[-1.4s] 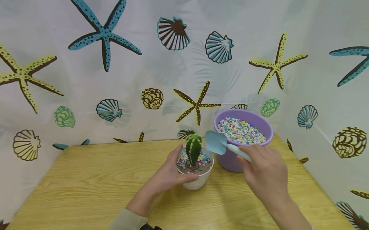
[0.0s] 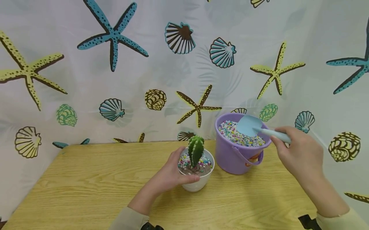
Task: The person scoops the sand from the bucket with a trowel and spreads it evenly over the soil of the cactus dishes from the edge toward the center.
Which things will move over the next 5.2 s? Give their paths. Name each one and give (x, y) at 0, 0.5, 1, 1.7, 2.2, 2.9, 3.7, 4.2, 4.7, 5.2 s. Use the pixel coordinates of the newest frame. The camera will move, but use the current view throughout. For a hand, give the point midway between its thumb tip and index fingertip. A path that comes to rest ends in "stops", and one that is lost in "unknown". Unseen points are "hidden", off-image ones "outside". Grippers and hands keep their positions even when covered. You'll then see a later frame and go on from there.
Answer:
light blue plastic trowel: (258, 130) (264, 133) (265, 135) (264, 138) (260, 138) (255, 137) (251, 134) stops
right hand: (255, 132) (259, 134) (258, 134) (257, 136) (252, 136) (246, 135) (240, 132) (239, 131) (241, 131) (243, 130)

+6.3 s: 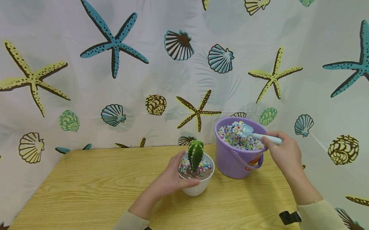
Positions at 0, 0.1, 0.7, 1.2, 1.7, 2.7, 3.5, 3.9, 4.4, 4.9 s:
light blue plastic trowel: (253, 134) (253, 134) (255, 139) (255, 141) (256, 141) (255, 140) (246, 145) (239, 150) (235, 158) (231, 160)
right hand: (246, 134) (246, 134) (248, 137) (247, 139) (248, 140) (249, 140) (243, 146) (238, 150) (233, 155) (231, 157)

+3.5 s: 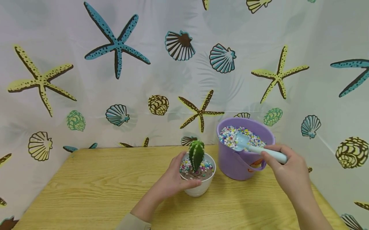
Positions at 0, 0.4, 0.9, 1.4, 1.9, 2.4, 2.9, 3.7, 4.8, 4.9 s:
light blue plastic trowel: (248, 146) (241, 151) (236, 159) (232, 161) (230, 164) (227, 167) (227, 167) (227, 165) stops
right hand: (244, 147) (240, 151) (235, 156) (232, 158) (229, 161) (226, 163) stops

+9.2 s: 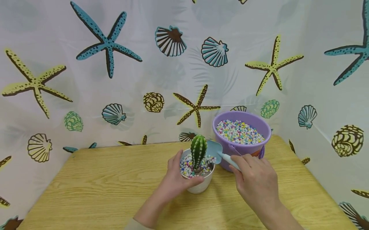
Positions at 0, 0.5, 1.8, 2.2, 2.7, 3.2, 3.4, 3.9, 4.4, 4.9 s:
light blue plastic trowel: (220, 155) (220, 154) (220, 154) (220, 154) (221, 152) (222, 150) (223, 149) (226, 144) (240, 135) (249, 132)
right hand: (217, 157) (217, 157) (217, 157) (217, 157) (220, 155) (221, 154) (222, 153) (226, 148) (240, 139) (246, 134)

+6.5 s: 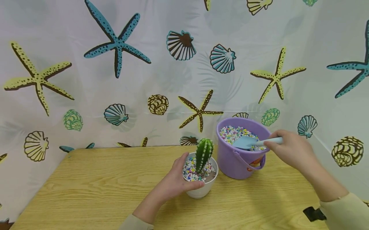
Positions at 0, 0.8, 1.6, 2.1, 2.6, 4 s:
light blue plastic trowel: (255, 143) (248, 141) (244, 139) (245, 138) (244, 135) (252, 135)
right hand: (248, 139) (240, 138) (237, 136) (236, 135) (238, 134) (246, 136)

